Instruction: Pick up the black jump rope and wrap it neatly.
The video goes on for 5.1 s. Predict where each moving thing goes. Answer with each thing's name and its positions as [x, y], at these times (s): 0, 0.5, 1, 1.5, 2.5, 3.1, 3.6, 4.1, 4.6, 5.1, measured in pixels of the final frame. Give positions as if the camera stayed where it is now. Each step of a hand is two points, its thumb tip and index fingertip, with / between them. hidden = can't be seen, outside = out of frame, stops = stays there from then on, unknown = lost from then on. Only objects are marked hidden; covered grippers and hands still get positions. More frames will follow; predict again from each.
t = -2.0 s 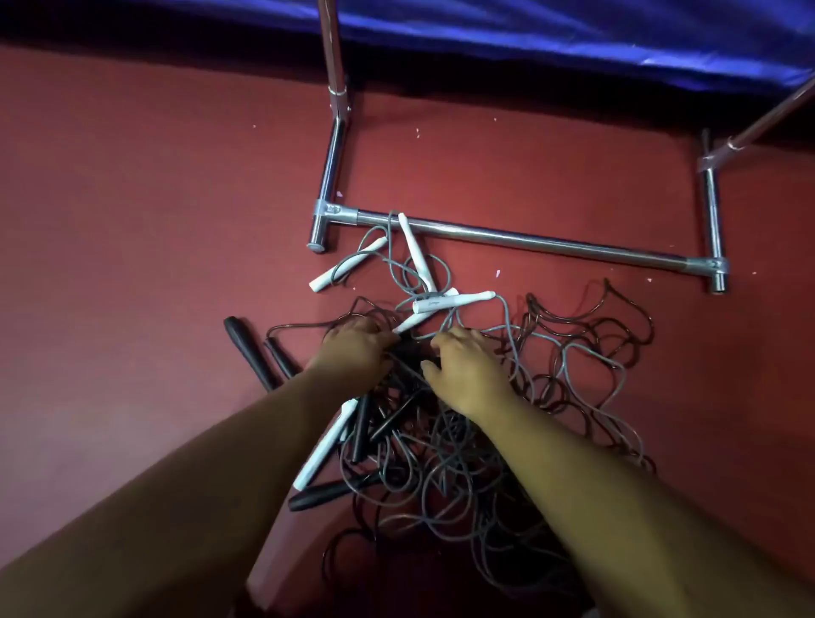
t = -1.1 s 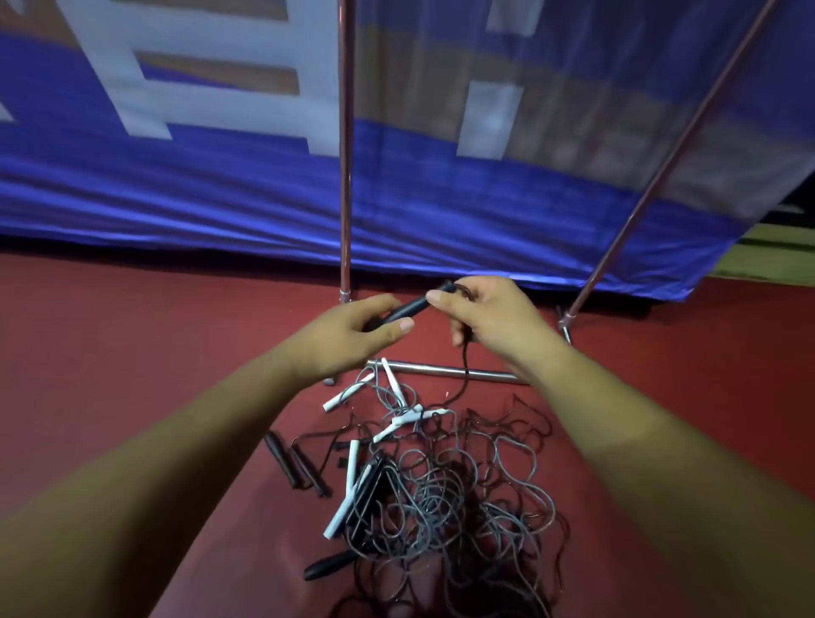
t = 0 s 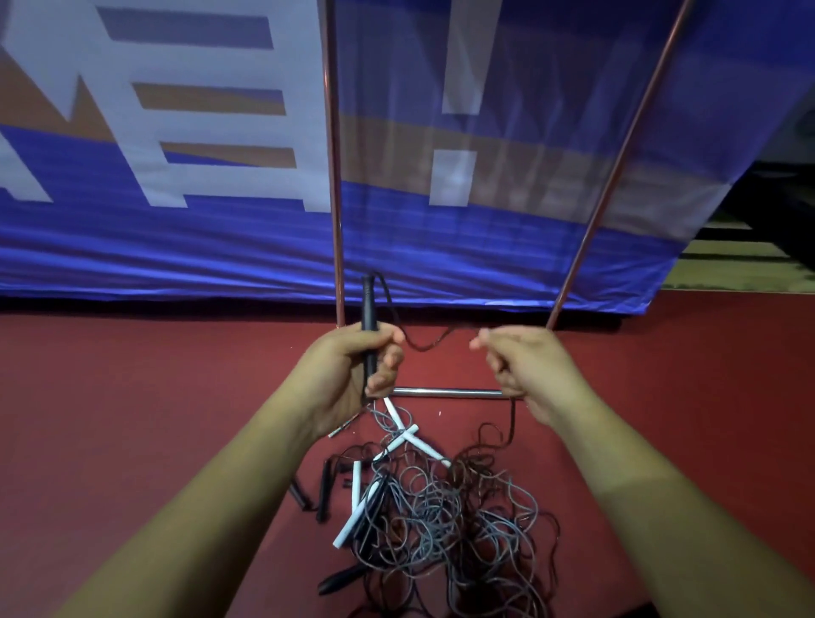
black jump rope: [369, 312] [357, 303] [327, 305] [339, 287] [354, 296] [395, 326] [318, 295] [412, 328] [303, 300] [369, 308]
left hand: [394, 341]/[402, 339] [388, 327]/[374, 333] [341, 329]/[344, 311] [369, 304]/[360, 319] [383, 311]/[371, 330] [419, 347]/[430, 335] [348, 305]/[335, 317] [434, 350]/[438, 360] [322, 317]/[326, 315] [393, 328]/[382, 342]
right hand: [478, 336]/[470, 349] [456, 380]/[467, 391] [462, 361]/[460, 369] [450, 365]/[459, 378] [447, 375]/[460, 393] [447, 369]/[446, 378] [485, 392]/[490, 402] [438, 342]/[439, 360] [497, 341]/[490, 354] [455, 382]/[469, 393]

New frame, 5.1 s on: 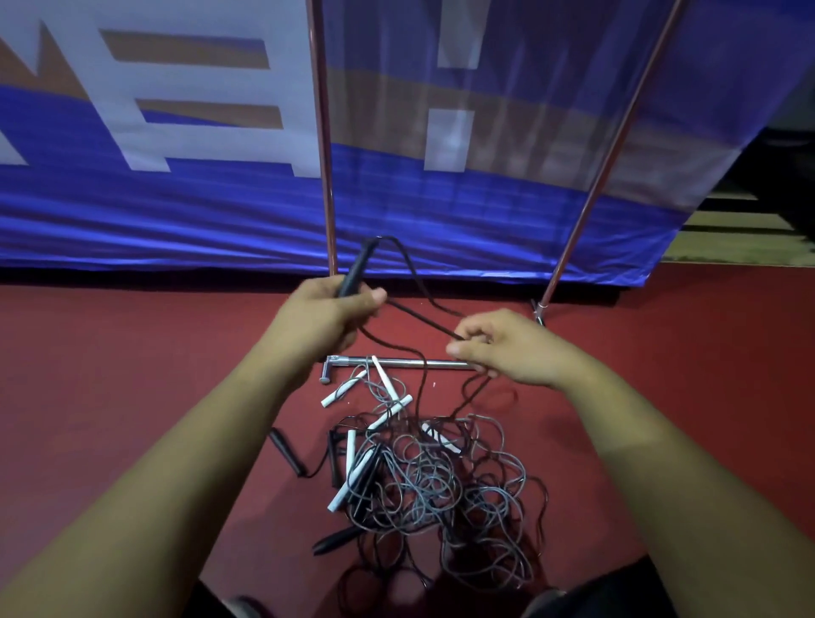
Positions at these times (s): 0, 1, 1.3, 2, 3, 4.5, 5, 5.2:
black jump rope: [355, 274] [328, 270] [336, 294] [302, 270] [328, 272] [389, 300] [285, 261] [355, 304]
left hand: [381, 295]/[368, 309] [357, 280]/[357, 296] [352, 314]/[357, 300] [327, 283]/[322, 297] [350, 277]/[341, 297] [405, 321]/[409, 322] [303, 285]/[310, 255] [354, 321]/[363, 315]
right hand: [445, 351]/[459, 362] [464, 367]/[474, 376] [476, 358]/[484, 369] [504, 348]/[514, 361] [470, 342]/[466, 327] [420, 318]/[423, 324] [467, 319]/[470, 338] [432, 323]/[432, 340]

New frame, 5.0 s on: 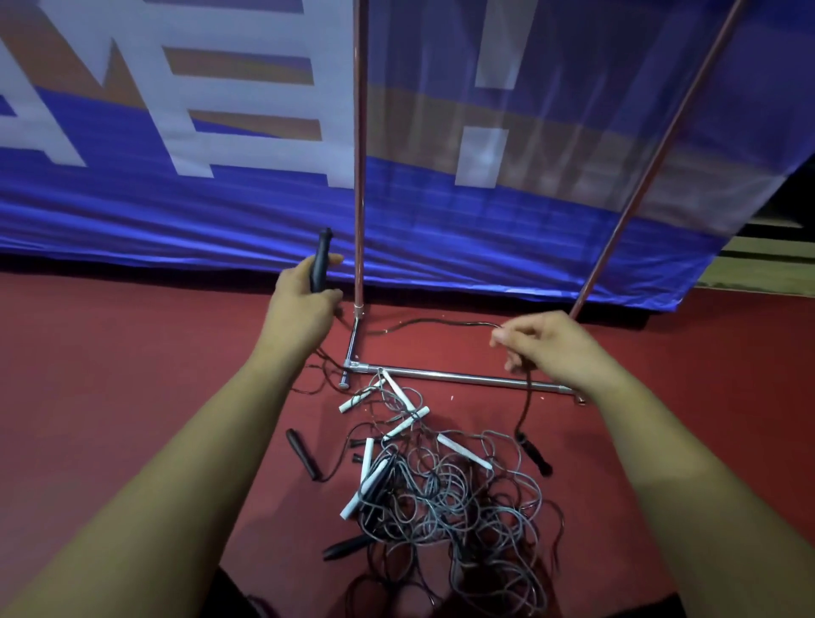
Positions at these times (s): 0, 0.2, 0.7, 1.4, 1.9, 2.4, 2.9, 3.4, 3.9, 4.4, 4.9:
black jump rope: [320, 268] [384, 313] [426, 327] [434, 362] [444, 352] [449, 353] [430, 308] [350, 278] [333, 283] [335, 265] [359, 288]
left hand: [335, 292]/[344, 264] [381, 330]/[390, 324] [443, 350]/[443, 357] [435, 336]/[444, 338] [474, 376]/[472, 379] [468, 382]/[477, 380] [451, 330]/[447, 327] [369, 266]/[372, 265] [331, 248]/[366, 246] [354, 252]/[372, 255] [390, 303]/[382, 308]
right hand: [493, 335]/[495, 354] [459, 337]/[459, 353] [442, 354]/[439, 357] [471, 319]/[475, 328] [472, 304]/[473, 334] [476, 305]/[465, 317] [477, 300]/[473, 319] [429, 333]/[419, 359] [400, 363]/[398, 385] [386, 381]/[383, 407] [406, 378]/[404, 389]

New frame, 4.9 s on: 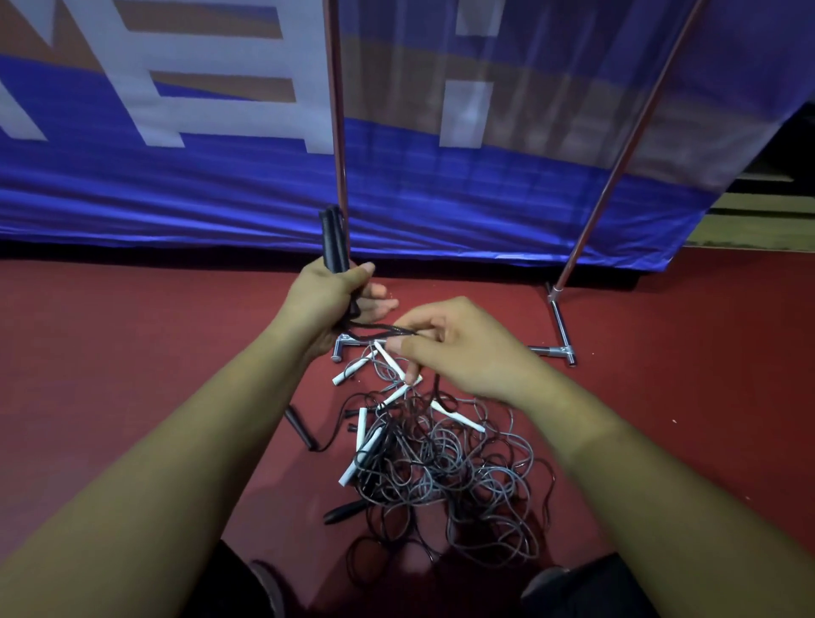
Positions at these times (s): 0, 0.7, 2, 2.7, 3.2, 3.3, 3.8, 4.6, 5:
black jump rope: [336, 252] [414, 289] [362, 260] [436, 348] [395, 248] [393, 254] [393, 292] [435, 315] [372, 249]
left hand: [371, 268]/[363, 274] [431, 285]/[403, 315] [371, 284]/[357, 280] [429, 370]/[410, 368] [390, 262]/[386, 253] [395, 272]/[392, 251] [386, 301]/[371, 299] [439, 345]/[433, 313] [362, 257]/[353, 260]
right hand: [387, 341]/[386, 353] [461, 316]/[473, 317] [460, 301]/[460, 303] [461, 288]/[478, 285] [460, 289]/[460, 302] [454, 308]/[455, 304] [452, 300]/[453, 308] [475, 298]/[475, 302] [454, 314]/[456, 314]

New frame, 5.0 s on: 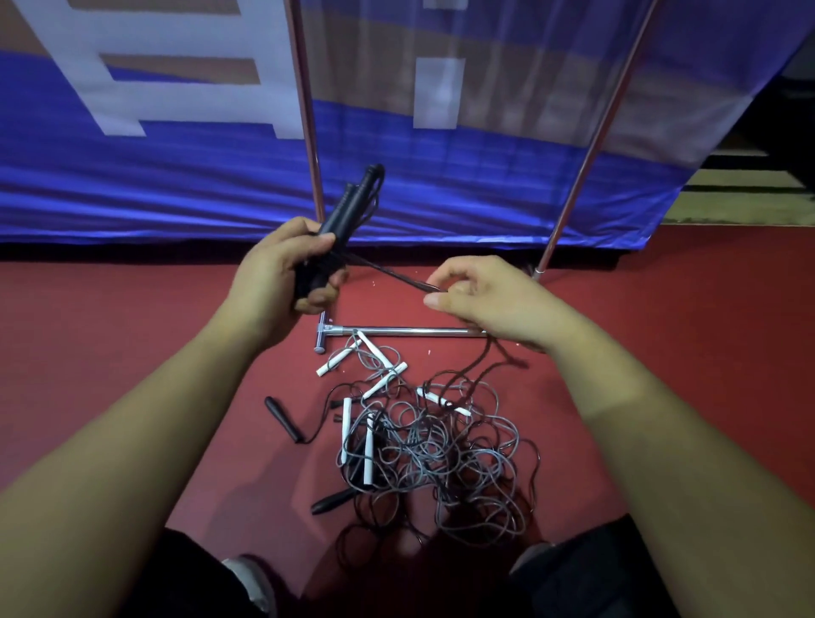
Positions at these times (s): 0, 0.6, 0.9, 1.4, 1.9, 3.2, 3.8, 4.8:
black jump rope: [337, 233] [393, 334] [404, 351] [344, 240] [329, 250] [381, 245] [341, 245] [390, 276]
left hand: [328, 243]/[317, 246] [398, 367]/[375, 345] [408, 376]/[403, 369] [340, 248]/[345, 242] [331, 270]/[321, 260] [375, 257]/[367, 256] [355, 263]/[331, 248] [388, 286]/[389, 285]
right hand: [426, 298]/[429, 298] [415, 284]/[419, 289] [423, 285]/[440, 276] [419, 295]/[429, 293] [410, 297]/[409, 301] [433, 285]/[443, 301] [421, 297]/[430, 304] [426, 279]/[423, 300]

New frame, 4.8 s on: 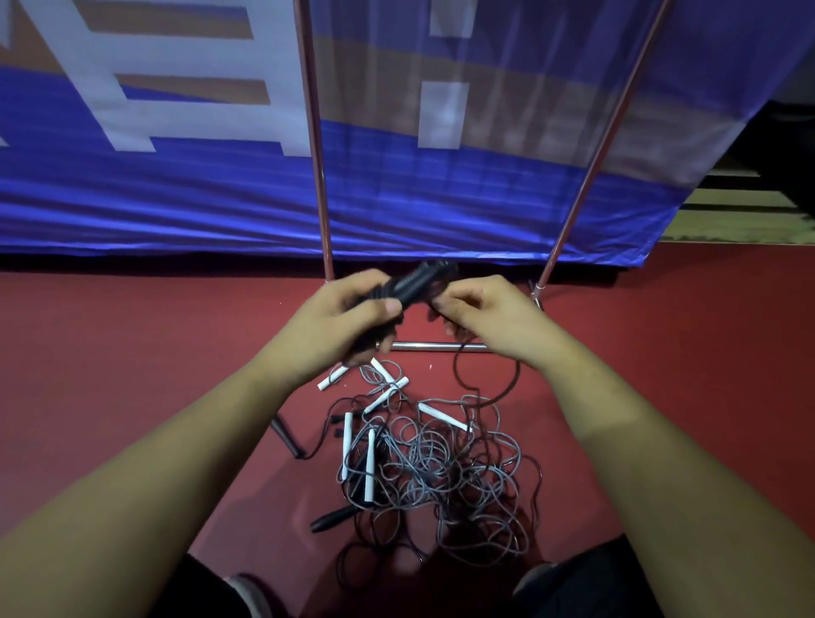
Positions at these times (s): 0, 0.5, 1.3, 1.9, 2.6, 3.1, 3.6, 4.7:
black jump rope: [400, 296] [374, 261] [404, 351] [354, 252] [294, 248] [337, 272] [415, 362] [367, 292]
left hand: [399, 307]/[399, 305] [365, 265]/[377, 269] [422, 372]/[404, 330] [353, 246]/[354, 222] [295, 226]/[305, 230] [353, 277]/[331, 257] [438, 387]/[423, 356] [374, 262]/[386, 273]
right hand: [434, 298]/[431, 319] [423, 315]/[436, 319] [422, 316]/[424, 320] [420, 297]/[430, 318] [408, 306]/[392, 320] [412, 319]/[419, 338] [442, 287]/[442, 300] [422, 297]/[424, 316]

